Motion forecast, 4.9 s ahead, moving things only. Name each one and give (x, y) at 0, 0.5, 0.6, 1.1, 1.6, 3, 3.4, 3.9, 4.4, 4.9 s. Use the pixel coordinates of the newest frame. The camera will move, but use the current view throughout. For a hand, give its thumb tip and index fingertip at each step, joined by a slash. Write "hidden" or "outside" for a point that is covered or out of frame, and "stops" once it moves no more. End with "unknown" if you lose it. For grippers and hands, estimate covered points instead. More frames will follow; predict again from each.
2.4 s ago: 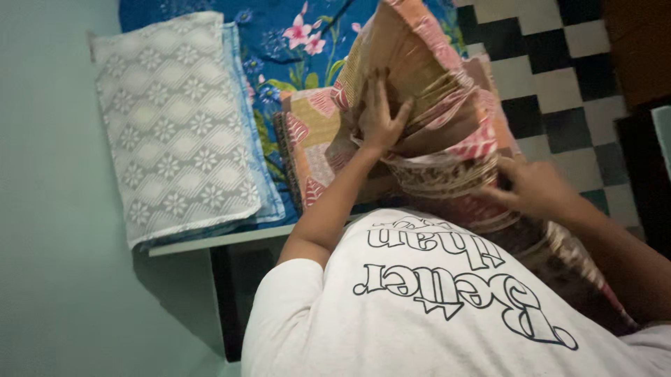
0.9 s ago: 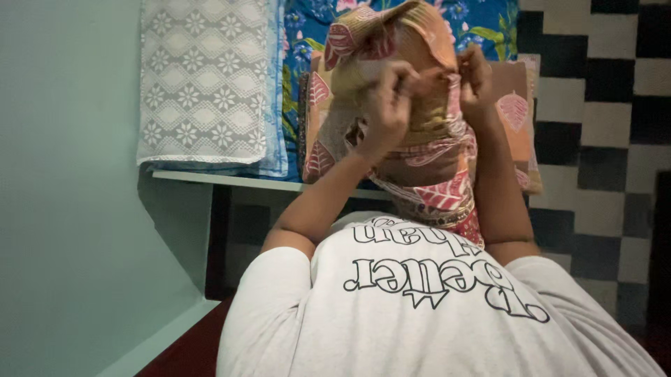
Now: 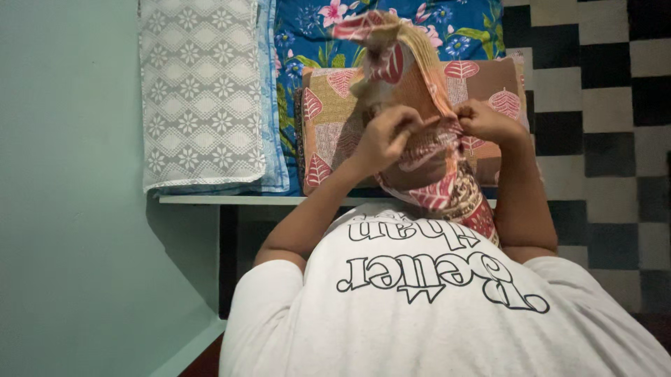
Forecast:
orange and brown leaf-print pillowcase: (409, 110) (415, 109) (417, 105) (416, 105) (418, 108) (425, 99) (418, 103) (412, 115) (406, 121) (409, 116)
red and cream patterned pillow: (469, 209) (471, 213) (473, 210) (468, 210) (474, 210) (474, 205) (476, 207) (474, 206) (464, 208) (472, 194)
left hand: (411, 129)/(416, 121) (398, 78)/(389, 63) (403, 74)/(396, 61) (402, 75)/(399, 67) (411, 102)/(408, 91) (410, 80)/(411, 64) (385, 71)/(384, 67) (379, 91)/(377, 76) (396, 64)/(389, 77) (413, 106)/(400, 114)
right hand: (453, 125)/(453, 132) (462, 81)/(466, 63) (451, 68)/(455, 44) (439, 66)/(448, 63) (456, 54)/(459, 57) (467, 83)/(470, 54) (454, 56)/(454, 55) (431, 59)/(433, 60) (429, 85)/(422, 77) (425, 69)/(433, 83)

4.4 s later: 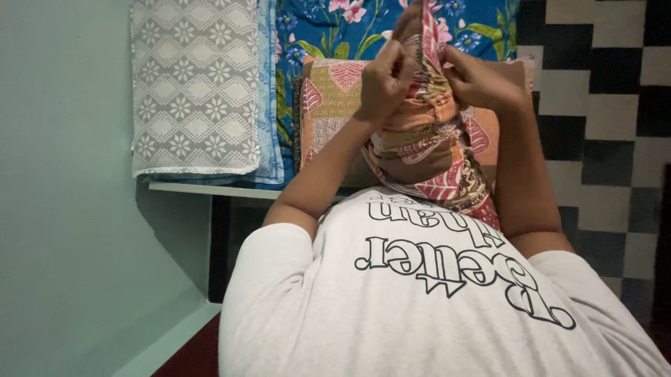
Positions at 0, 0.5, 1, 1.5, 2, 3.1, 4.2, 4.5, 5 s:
orange and brown leaf-print pillowcase: (419, 110) (424, 105) (447, 114) (447, 119) (448, 137) (454, 125) (457, 103) (420, 88) (379, 112)
red and cream patterned pillow: (474, 202) (484, 188) (497, 208) (506, 224) (513, 228) (541, 237) (547, 183) (487, 167) (435, 190)
left hand: (414, 49)/(405, 62) (431, 94)/(416, 102) (430, 97)/(419, 79) (394, 101)/(394, 94) (399, 119)/(400, 130) (384, 104)/(382, 101) (395, 147)/(395, 130) (382, 113)/(387, 102) (315, 52)/(330, 50)
right hand: (444, 74)/(437, 65) (442, 57)/(449, 71) (490, 78)/(506, 96) (485, 84)/(485, 65) (482, 106)/(475, 100) (463, 91)/(454, 98) (444, 75)/(441, 79) (429, 61)/(428, 64) (425, 82)/(428, 82)

